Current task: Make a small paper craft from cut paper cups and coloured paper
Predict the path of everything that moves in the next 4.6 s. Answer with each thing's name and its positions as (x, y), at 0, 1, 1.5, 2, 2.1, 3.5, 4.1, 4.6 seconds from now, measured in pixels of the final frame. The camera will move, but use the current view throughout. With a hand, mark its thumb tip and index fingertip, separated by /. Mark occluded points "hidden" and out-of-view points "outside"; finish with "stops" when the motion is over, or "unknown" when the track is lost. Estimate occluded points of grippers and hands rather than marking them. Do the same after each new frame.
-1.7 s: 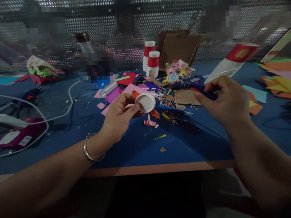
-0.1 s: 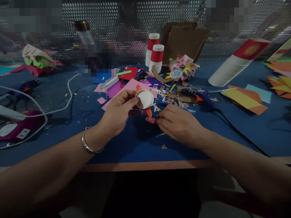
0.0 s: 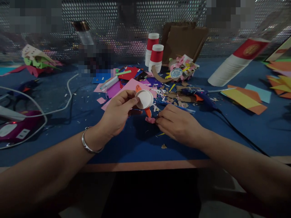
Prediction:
white cut cup base with orange strip: (145, 99) (147, 101) (153, 109) (153, 109) (153, 109) (142, 101) (142, 101) (148, 112)
small pink paper piece: hidden (162, 108) (165, 108) (161, 110) (162, 110) (151, 103) (151, 104) hidden
left hand: (140, 98)/(140, 97) (143, 101)/(143, 102) (150, 108)/(150, 109) (150, 109)/(149, 111) (151, 109)/(149, 110) (139, 100)/(141, 98) (139, 100)/(141, 98) (149, 107)/(149, 108)
right hand: (156, 122)/(159, 125) (166, 110)/(164, 112) (170, 112)/(163, 111) (169, 117)/(161, 114) (169, 118)/(161, 114) (155, 123)/(159, 124) (157, 123)/(156, 123) (169, 113)/(164, 112)

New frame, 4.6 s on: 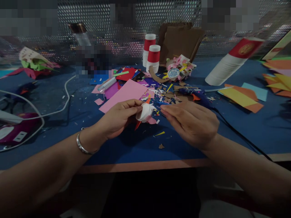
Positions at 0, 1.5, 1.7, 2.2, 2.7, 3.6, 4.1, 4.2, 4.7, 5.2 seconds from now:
white cut cup base with orange strip: (145, 113) (147, 116) (146, 115) (147, 116) (147, 116) (149, 118) (149, 116) (148, 115) (148, 117) (150, 110)
small pink paper piece: (161, 108) (155, 112) (155, 111) (155, 111) (155, 111) hidden hidden hidden hidden hidden
left hand: (146, 108)/(146, 108) (147, 111)/(148, 113) (147, 111)/(149, 113) (148, 111)/(148, 113) (148, 112)/(149, 113) (152, 110)/(152, 110) (151, 108)/(151, 107) (150, 106)/(151, 105) (151, 110)/(150, 95) (152, 112)/(146, 108)
right hand: (165, 113)/(161, 112) (163, 118)/(158, 114) (163, 118)/(158, 114) (162, 118)/(157, 112) (162, 120)/(156, 112) (157, 116)/(159, 122) (162, 110)/(163, 119) (166, 105)/(168, 117) (153, 111)/(156, 116) (154, 107)/(156, 111)

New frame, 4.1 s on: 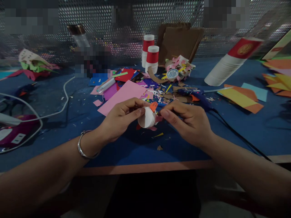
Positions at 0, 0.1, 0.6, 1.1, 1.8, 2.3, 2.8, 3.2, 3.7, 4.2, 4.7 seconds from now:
white cut cup base with orange strip: (146, 117) (146, 117) (146, 119) (148, 112) (142, 106) (143, 109) (144, 110) stops
blue hot glue gun: (196, 96) (196, 96) (196, 96) (196, 96) (196, 93) (196, 87) (180, 87) (177, 87) stops
left hand: (149, 109)/(149, 108) (148, 108)/(149, 107) (148, 112)/(148, 96) (149, 113)/(144, 109) (141, 108)/(139, 101) (139, 112)/(140, 105) (139, 113)/(141, 109) (139, 114)/(141, 111) (139, 115)/(141, 112) (140, 114)/(140, 112) (140, 114)/(138, 112)
right hand: (160, 112)/(161, 121) (163, 107)/(166, 119) (150, 113)/(154, 117) (151, 109)/(154, 112) (188, 99)/(200, 94) (191, 94)/(203, 87) (181, 99)/(194, 95) (179, 100)/(194, 102) (182, 101)/(194, 105) stops

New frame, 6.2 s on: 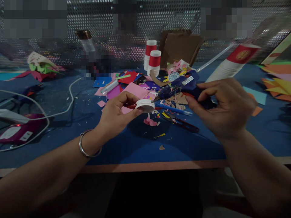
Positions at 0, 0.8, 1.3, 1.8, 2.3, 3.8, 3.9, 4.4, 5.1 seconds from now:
white cut cup base with orange strip: (145, 106) (144, 106) (144, 107) (144, 103) (142, 103) (138, 102) stops
blue hot glue gun: (185, 84) (184, 84) (184, 84) (190, 81) (195, 95) (197, 98) stops
left hand: (143, 110)/(138, 104) (143, 110)/(138, 105) (144, 110)/(138, 106) (144, 107)/(137, 102) (142, 105)/(137, 100) (138, 99)/(135, 96) (138, 98)/(134, 96) (138, 98)/(134, 97) (137, 98)/(136, 98)
right hand: (187, 97)/(201, 103) (188, 97)/(201, 105) (189, 97)/(201, 105) (192, 93)/(204, 98) (194, 100)/(204, 100) (151, 124)/(155, 127) (151, 124)/(155, 127) (154, 125)/(156, 128) (155, 125)/(155, 128)

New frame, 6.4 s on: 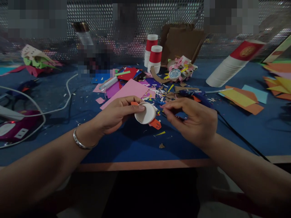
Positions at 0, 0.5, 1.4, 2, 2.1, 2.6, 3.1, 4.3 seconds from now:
white cut cup base with orange strip: (145, 113) (148, 118) (150, 119) (151, 122) (151, 122) (130, 93) (133, 99) (136, 110)
small pink paper piece: (161, 107) (160, 111) (161, 111) (160, 115) (160, 116) hidden hidden (149, 108)
left hand: (149, 108)/(145, 108) (153, 113)/(149, 111) (155, 116)/(148, 111) (153, 120)/(150, 116) (153, 120)/(150, 116) (130, 87)/(125, 87) (135, 95)/(131, 91) (141, 105)/(139, 105)
right hand: (166, 110)/(163, 113) (165, 118)/(157, 115) (167, 119)/(161, 114) (161, 119)/(158, 112) (161, 119)/(159, 111) (155, 122)/(155, 120) (152, 124)/(152, 125) (158, 125)/(154, 127)

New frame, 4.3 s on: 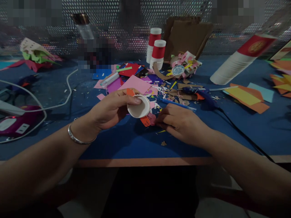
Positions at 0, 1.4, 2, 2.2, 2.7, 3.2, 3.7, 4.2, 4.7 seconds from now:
white cut cup base with orange strip: (138, 106) (152, 124) (151, 121) (151, 120) (151, 121) (151, 124) (147, 113) (151, 121) (154, 123)
small pink paper piece: hidden (160, 111) (157, 114) (158, 113) (158, 114) (157, 116) (149, 103) (156, 116) (158, 117)
left hand: (144, 101)/(142, 102) (157, 124)/(154, 117) (155, 121)/(152, 116) (153, 120)/(151, 116) (158, 122)/(155, 110) (156, 122)/(155, 117) (152, 114)/(150, 102) (154, 125)/(157, 101) (156, 125)/(160, 112)
right hand: (160, 122)/(156, 124) (165, 114)/(164, 114) (164, 120)/(160, 117) (163, 120)/(159, 115) (163, 121)/(156, 117) (164, 122)/(158, 120) (163, 116)/(159, 116) (159, 116)/(159, 115) (159, 115)/(162, 119)

